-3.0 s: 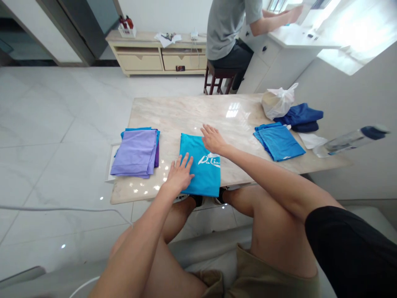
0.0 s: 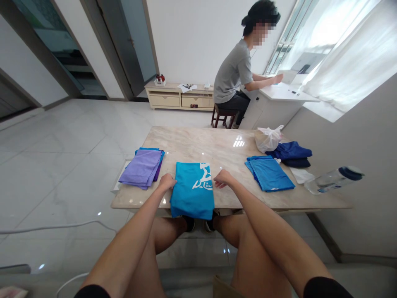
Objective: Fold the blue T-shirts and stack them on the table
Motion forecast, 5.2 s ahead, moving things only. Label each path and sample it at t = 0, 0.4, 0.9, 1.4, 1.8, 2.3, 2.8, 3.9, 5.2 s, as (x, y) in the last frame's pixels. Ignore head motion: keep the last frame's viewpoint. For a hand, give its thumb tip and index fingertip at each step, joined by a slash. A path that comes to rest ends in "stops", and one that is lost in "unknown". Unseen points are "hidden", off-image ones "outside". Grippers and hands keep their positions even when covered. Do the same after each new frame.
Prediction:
turquoise T-shirt with white script logo: (193, 190) (193, 190) (195, 186) (197, 163) (198, 162) (192, 164) (191, 171) (184, 187) (175, 183)
left hand: (180, 181)/(177, 182) (184, 180)/(173, 182) (189, 177)/(181, 179) (183, 158)/(178, 159) (182, 152)/(177, 155) (170, 147)/(165, 151) (163, 151)/(160, 150) (168, 185)/(167, 186) (169, 192)/(166, 192)
right hand: (212, 182)/(214, 182) (206, 183)/(212, 185) (208, 178)/(215, 180) (216, 153)/(220, 158) (220, 147)/(221, 144) (212, 154)/(211, 152) (206, 153)/(208, 155) (196, 190)/(204, 192) (181, 187)/(185, 190)

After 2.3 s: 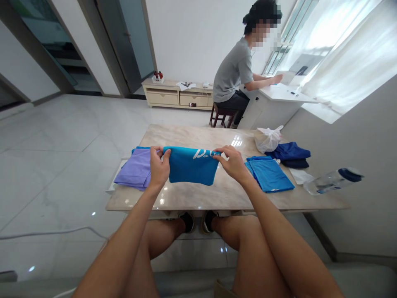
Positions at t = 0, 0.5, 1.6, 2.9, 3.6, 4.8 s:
turquoise T-shirt with white script logo: (192, 165) (191, 172) (183, 188) (174, 184) (136, 171) (136, 167)
left hand: (170, 147)/(164, 151) (162, 151)/(159, 150) (167, 186)/(166, 187) (168, 194)/(165, 194) (108, 167)/(104, 168) (197, 212)/(199, 213)
right hand: (214, 155)/(212, 153) (207, 154)/(209, 156) (196, 191)/(204, 194) (181, 188)/(185, 192) (138, 163)/(141, 167) (198, 188)/(201, 188)

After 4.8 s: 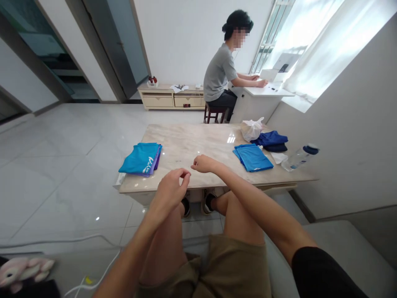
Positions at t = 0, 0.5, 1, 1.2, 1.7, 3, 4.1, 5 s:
blue Yantai Marathon T-shirt: (253, 157) (253, 157) (254, 156) (254, 155) (254, 155) (197, 158) (190, 152) (198, 160)
left hand: (189, 174)/(192, 177) (209, 169)/(206, 166) (224, 183)/(220, 181) (221, 180)/(217, 179) (220, 180)/(216, 178) (185, 148)/(189, 147) (151, 135)/(156, 140) (180, 143)/(178, 138)
right hand: (192, 167)/(195, 168) (242, 158)/(242, 156) (243, 167)/(244, 167) (243, 165)/(245, 166) (243, 165)/(246, 164) (212, 134)/(214, 130) (211, 133)/(215, 144) (209, 133)/(212, 144)

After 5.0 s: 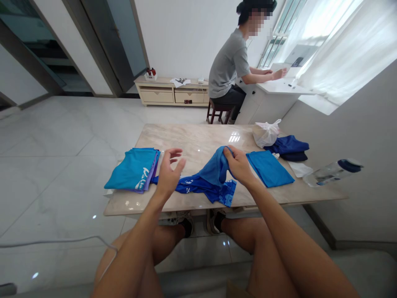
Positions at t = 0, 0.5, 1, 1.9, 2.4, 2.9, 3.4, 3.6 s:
blue Yantai Marathon T-shirt: (207, 180) (211, 182) (202, 181) (205, 194) (197, 178) (204, 184) (215, 193) (212, 189)
left hand: (183, 159)/(180, 151) (196, 176)/(197, 176) (178, 170)/(184, 170) (198, 194)/(196, 197) (160, 157)/(161, 152) (140, 149)/(144, 152) (219, 196)/(220, 182) (213, 188)/(212, 184)
right hand: (224, 146)/(226, 159) (215, 159)/(221, 170) (211, 178)/(215, 176) (227, 168)/(221, 166) (246, 154)/(240, 145) unknown

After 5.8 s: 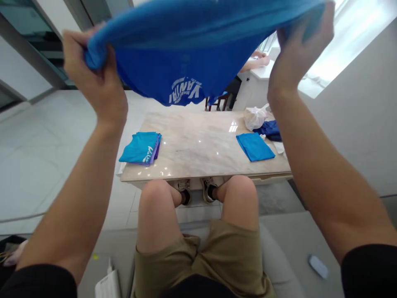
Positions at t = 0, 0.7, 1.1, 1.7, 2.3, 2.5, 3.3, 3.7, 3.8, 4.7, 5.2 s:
blue Yantai Marathon T-shirt: (192, 51) (186, 141) (187, 135) (195, 143) (190, 154) (191, 154) (184, 154) (189, 147) (189, 147) (206, 152) (207, 150)
left hand: (114, 61)/(111, 60) (173, 162)/(174, 161) (204, 153)/(202, 142) (196, 135)/(194, 135) (179, 135)/(171, 129) (201, 145)/(197, 137) (163, 124)/(164, 128) (151, 133)/(146, 131) (151, 132)/(142, 129) (191, 151)/(190, 150) (181, 135)/(182, 137)
right hand: (298, 23)/(279, 37) (216, 149)/(213, 150) (209, 145)/(203, 145) (209, 153)/(204, 143) (217, 137)/(211, 129) (205, 139)/(198, 131) (203, 143)/(202, 146) (212, 121)/(209, 126) (213, 120)/(210, 125) (226, 124)/(223, 130) (231, 125)/(229, 130)

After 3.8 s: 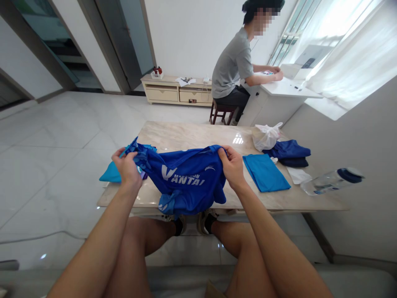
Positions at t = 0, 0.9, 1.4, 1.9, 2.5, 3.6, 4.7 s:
blue Yantai Marathon T-shirt: (185, 178) (206, 183) (207, 181) (187, 197) (181, 195) (199, 178) (200, 184)
left hand: (139, 153)/(129, 149) (188, 178)/(187, 176) (177, 158)/(178, 160) (144, 173)/(139, 177) (39, 117)/(53, 124) (89, 134)/(91, 146) (178, 181)/(177, 170)
right hand: (218, 148)/(214, 151) (235, 152)/(230, 158) (240, 152)/(237, 155) (231, 160)/(231, 162) (333, 126)/(301, 127) (319, 118)/(299, 125) (219, 179)/(221, 170)

